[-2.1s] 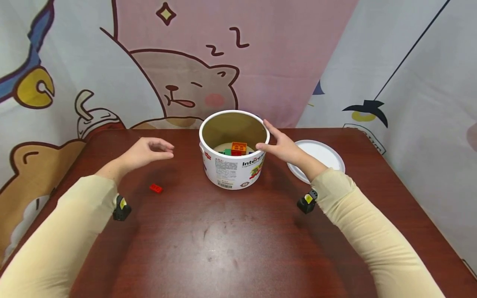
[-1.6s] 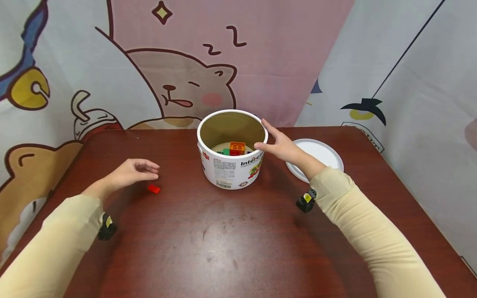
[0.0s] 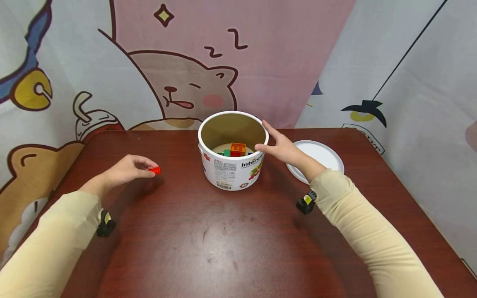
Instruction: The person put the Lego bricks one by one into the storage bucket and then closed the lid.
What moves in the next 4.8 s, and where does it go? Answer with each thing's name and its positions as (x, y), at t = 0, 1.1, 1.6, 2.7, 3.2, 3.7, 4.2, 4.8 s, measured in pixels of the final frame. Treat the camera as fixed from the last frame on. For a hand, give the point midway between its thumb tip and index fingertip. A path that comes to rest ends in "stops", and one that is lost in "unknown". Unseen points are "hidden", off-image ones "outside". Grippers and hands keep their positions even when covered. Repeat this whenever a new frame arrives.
small red Lego brick: (155, 171) (174, 127) (200, 119) hidden (219, 151) stops
left hand: (161, 173) (180, 128) (205, 121) (230, 124) (228, 121) (247, 108) (295, 114) (310, 148)

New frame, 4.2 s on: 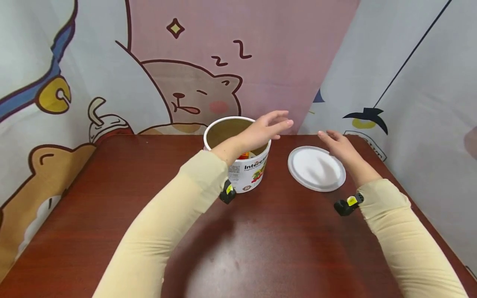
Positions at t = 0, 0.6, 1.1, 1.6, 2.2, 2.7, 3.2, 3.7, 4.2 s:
round white bucket lid: (317, 169) (317, 169) (318, 167) (317, 170) (322, 164) (327, 154) (328, 140) (311, 128) (290, 124)
left hand: (296, 118) (311, 152) (302, 165) (297, 167) (299, 162) (302, 152) (301, 138) (282, 126) (259, 119)
right hand: (330, 130) (347, 146) (352, 159) (347, 167) (352, 165) unknown

